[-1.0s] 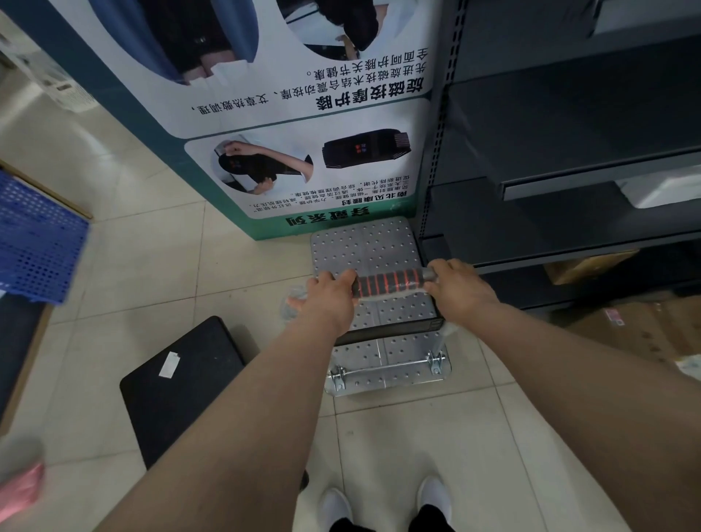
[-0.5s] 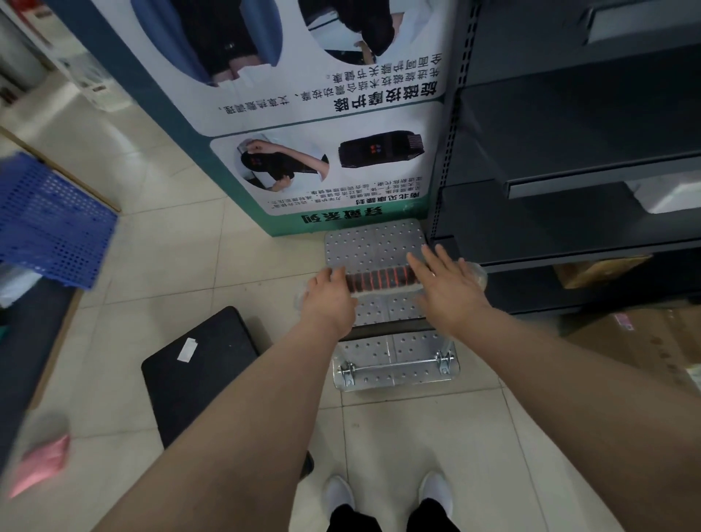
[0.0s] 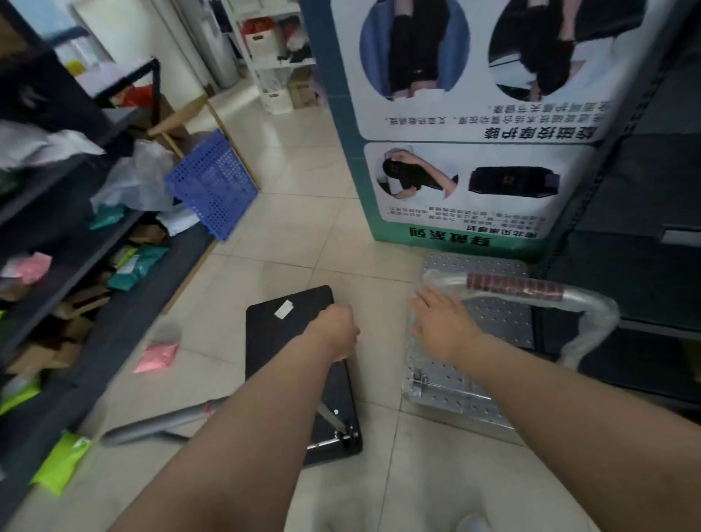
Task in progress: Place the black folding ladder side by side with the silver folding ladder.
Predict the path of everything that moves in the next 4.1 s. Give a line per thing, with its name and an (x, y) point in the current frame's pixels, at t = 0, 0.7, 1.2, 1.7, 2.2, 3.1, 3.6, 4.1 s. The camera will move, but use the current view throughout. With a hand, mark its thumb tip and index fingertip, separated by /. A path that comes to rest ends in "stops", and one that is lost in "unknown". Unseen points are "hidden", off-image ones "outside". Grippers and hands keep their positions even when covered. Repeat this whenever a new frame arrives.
black folding platform cart: (298, 373) (272, 384) (283, 380) (310, 355) (326, 331) (346, 298) (354, 296) (359, 298)
silver folding platform cart: (482, 335) (482, 335) (482, 335) (482, 335) (482, 335) (482, 335) (404, 298) (430, 294)
left hand: (351, 326)/(342, 317) (134, 437)/(141, 425) (158, 425)/(161, 412) (203, 371)/(205, 363) (226, 322)/(228, 313) (269, 277)/(272, 265) (342, 291)/(352, 269) (342, 292)/(353, 265)
right hand: (410, 321)/(410, 291) (211, 415)/(230, 405) (229, 403)/(245, 393) (266, 362)/(281, 358) (280, 324)/(294, 324) (322, 282)/(344, 263) (419, 321)/(429, 279) (439, 304)/(439, 267)

